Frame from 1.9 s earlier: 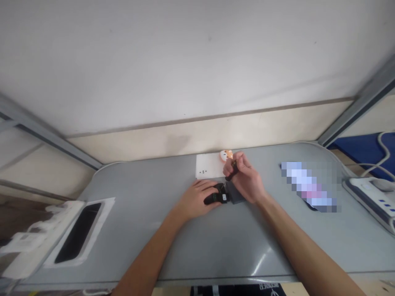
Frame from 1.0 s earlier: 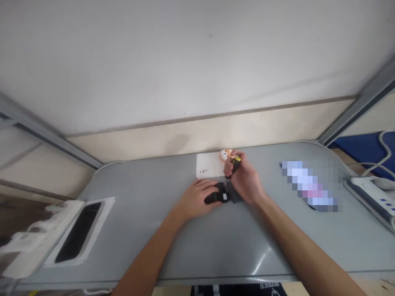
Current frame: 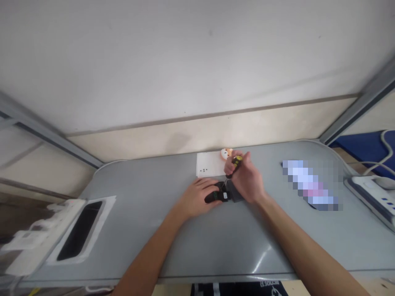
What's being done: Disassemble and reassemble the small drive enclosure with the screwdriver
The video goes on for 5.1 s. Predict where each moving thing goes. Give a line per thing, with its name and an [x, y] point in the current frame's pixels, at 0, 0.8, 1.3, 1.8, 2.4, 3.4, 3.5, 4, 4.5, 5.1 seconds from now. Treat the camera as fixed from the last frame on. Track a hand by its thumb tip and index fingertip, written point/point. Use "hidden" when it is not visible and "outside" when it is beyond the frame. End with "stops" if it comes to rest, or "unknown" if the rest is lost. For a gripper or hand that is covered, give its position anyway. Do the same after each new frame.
black and yellow screwdriver: [235, 164] [231, 167] [233, 166] [233, 168] [231, 169] [254, 158] [253, 159] [222, 164] [214, 166] [209, 168]
left hand: [221, 201]/[221, 194] [221, 202]/[220, 192] [222, 201]/[222, 188] [221, 201]/[222, 189] [222, 202]/[222, 190] [225, 168]/[225, 171] [228, 169]/[228, 171] [201, 181]/[204, 185] [204, 182]/[205, 188] [204, 183]/[205, 188]
right hand: [244, 151]/[236, 160] [241, 154]/[229, 159] [239, 156]/[234, 163] [239, 158]/[233, 165] [237, 160]/[232, 166] [272, 144]/[263, 152] [269, 146]/[260, 154] [231, 150]/[224, 163] [220, 153]/[217, 163] [216, 153]/[211, 158]

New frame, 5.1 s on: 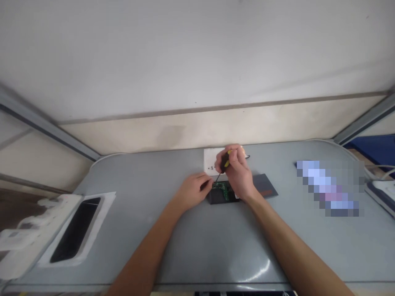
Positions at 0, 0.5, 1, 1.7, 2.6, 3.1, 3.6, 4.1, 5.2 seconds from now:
right hand: [233, 149]/[226, 154] [237, 144]/[233, 153] [235, 144]/[231, 152] [238, 142]/[229, 152] [234, 145]/[229, 152] [232, 146]/[230, 152] [234, 145]/[229, 151] [235, 144]/[229, 151] [239, 145]/[230, 156]

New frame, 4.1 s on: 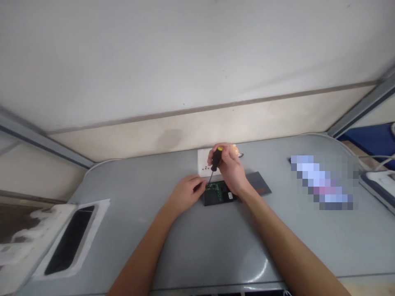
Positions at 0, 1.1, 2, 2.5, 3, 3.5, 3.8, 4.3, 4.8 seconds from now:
black and yellow screwdriver: [216, 160] [219, 161] [219, 161] [219, 161] [244, 149] [272, 144] [272, 143] [274, 142] [262, 151]
green circuit board: [223, 192] [223, 192] [223, 192] [223, 192] [223, 192] [223, 192] [223, 192] [221, 190] [235, 213]
left hand: [206, 182]/[207, 189] [206, 182]/[205, 189] [206, 182]/[206, 189] [206, 183]/[206, 189] [205, 182]/[207, 183] [219, 166]/[220, 167] [221, 166]/[221, 166] [226, 201]/[225, 180] [241, 229]/[239, 199]
right hand: [224, 145]/[218, 152] [227, 146]/[219, 157] [227, 146]/[218, 157] [228, 145]/[219, 157] [257, 134]/[247, 143] [289, 130]/[274, 137] [285, 133]/[275, 137] [289, 128]/[277, 135] [268, 143]/[261, 148]

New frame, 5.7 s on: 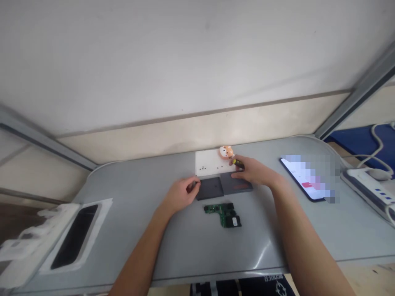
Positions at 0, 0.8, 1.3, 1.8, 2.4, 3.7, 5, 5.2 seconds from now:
left hand: [198, 186]/[200, 187] [196, 180]/[199, 180] [189, 184]/[194, 182] [117, 171]/[124, 171] [191, 181]/[191, 183] [194, 185]/[194, 182] [197, 189]/[197, 177] [196, 189]/[198, 178]
right hand: [233, 176]/[231, 168] [235, 175]/[228, 168] [237, 176]/[226, 170] [237, 175]/[225, 169] [231, 172]/[225, 168] [224, 170]/[225, 167] [232, 170]/[229, 171] [235, 159]/[231, 160]

